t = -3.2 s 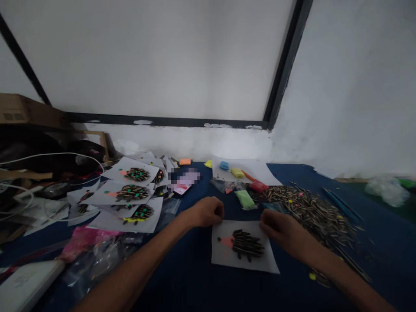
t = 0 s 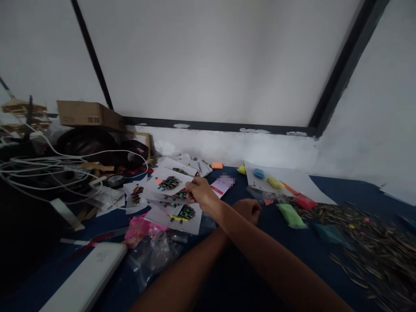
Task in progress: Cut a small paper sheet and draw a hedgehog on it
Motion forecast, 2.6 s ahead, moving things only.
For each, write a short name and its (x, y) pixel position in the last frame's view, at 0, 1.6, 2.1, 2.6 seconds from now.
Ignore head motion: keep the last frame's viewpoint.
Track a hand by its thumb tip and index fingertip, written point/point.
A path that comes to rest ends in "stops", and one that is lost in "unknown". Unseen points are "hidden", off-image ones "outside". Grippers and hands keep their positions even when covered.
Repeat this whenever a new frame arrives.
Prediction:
right hand: (182, 179)/(182, 179) (183, 179)/(185, 177) (225, 183)/(220, 177) (285, 217)/(290, 213)

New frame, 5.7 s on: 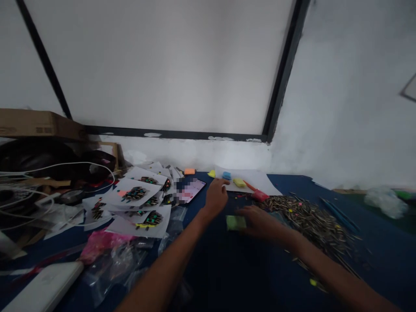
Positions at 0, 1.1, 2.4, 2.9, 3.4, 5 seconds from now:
orange craft tool: (251, 186) (249, 184) (225, 193) (217, 188) (291, 186) (297, 191)
blue clay lump: (227, 176) (227, 176) (227, 176) (227, 176) (227, 176) (246, 171)
blank white paper sheet: (248, 181) (248, 181) (248, 181) (248, 181) (248, 181) (240, 183)
left hand: (224, 187)/(231, 184) (228, 194)/(233, 194) (230, 199)/(235, 200) (231, 199)/(236, 201) (226, 195)/(232, 193) (223, 193)/(224, 183)
right hand: (239, 227)/(233, 213) (249, 198)/(244, 199) (234, 195)/(229, 196) (230, 192)/(224, 192) (291, 184)/(295, 182) (244, 175)/(245, 171)

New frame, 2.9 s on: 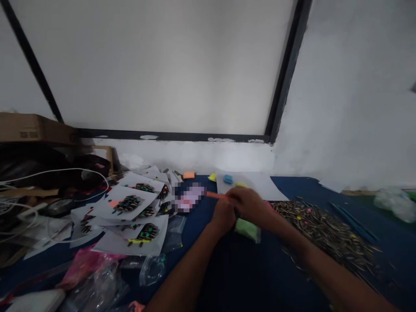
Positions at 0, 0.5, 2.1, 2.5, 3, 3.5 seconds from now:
orange craft tool: (218, 196) (297, 190) (304, 196) stops
blue clay lump: (228, 179) (228, 179) (248, 175) (255, 177) (267, 184) (267, 189)
blank white paper sheet: (253, 185) (253, 185) (242, 187) (243, 187) (248, 184) (242, 171)
left hand: (233, 207)/(238, 208) (227, 202)/(234, 200) (225, 200)/(225, 188) (230, 193)/(230, 196) (230, 182)/(230, 182) (233, 166)/(227, 167)
right hand: (232, 199)/(226, 200) (297, 188)/(300, 186) (246, 179)/(247, 174) (253, 182)/(253, 177) (266, 186)/(264, 181) (265, 191)/(265, 186)

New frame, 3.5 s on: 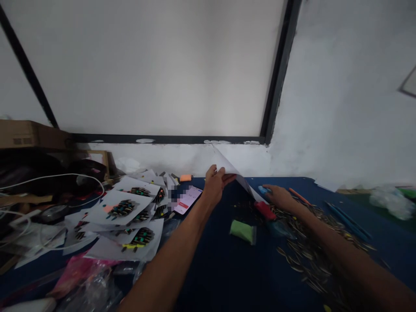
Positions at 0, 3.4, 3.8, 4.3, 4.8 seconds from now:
blank white paper sheet: (235, 172) (257, 186) (264, 190) stops
left hand: (227, 167)/(222, 169) (236, 187)/(235, 188) (232, 190)/(229, 187) (235, 195)/(236, 193) (234, 195)/(236, 191)
right hand: (261, 192)/(261, 187) (257, 201)/(258, 196) (263, 200)/(262, 204) (247, 198)/(248, 197) (241, 196)/(242, 198)

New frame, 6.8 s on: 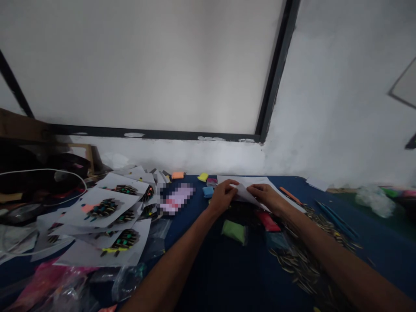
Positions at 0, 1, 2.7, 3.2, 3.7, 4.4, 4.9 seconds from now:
blank white paper sheet: (250, 190) (253, 188) (249, 184) (243, 186) (238, 173) (243, 173) (246, 172)
bag of red clay: (268, 222) (268, 222) (268, 222) (268, 222) (268, 222) (268, 222) (262, 215)
left hand: (237, 190)/(239, 185) (235, 189)/(236, 186) (235, 171)/(240, 184) unknown
right hand: (245, 189)/(247, 195) (239, 194)/(240, 195) (244, 190)/(242, 192) (277, 202)/(273, 203) (262, 206)/(258, 203) (247, 201)/(246, 194) (259, 217)/(262, 217)

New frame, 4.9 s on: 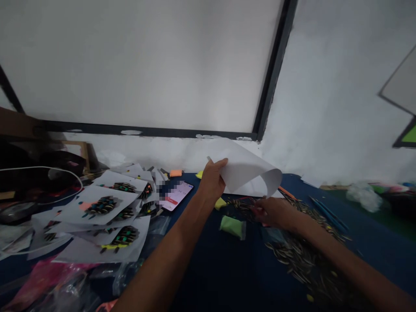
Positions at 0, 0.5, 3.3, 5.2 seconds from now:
blank white paper sheet: (244, 169) (246, 170) (255, 215) (240, 212)
bag of red clay: (259, 211) (270, 211) hidden hidden
left hand: (228, 158)/(221, 156) (229, 158)/(222, 157) (243, 199)/(233, 193) (200, 225)/(214, 211)
right hand: (257, 213)/(259, 212) (235, 238)/(229, 218) (277, 211)/(274, 206) (258, 232)/(260, 235)

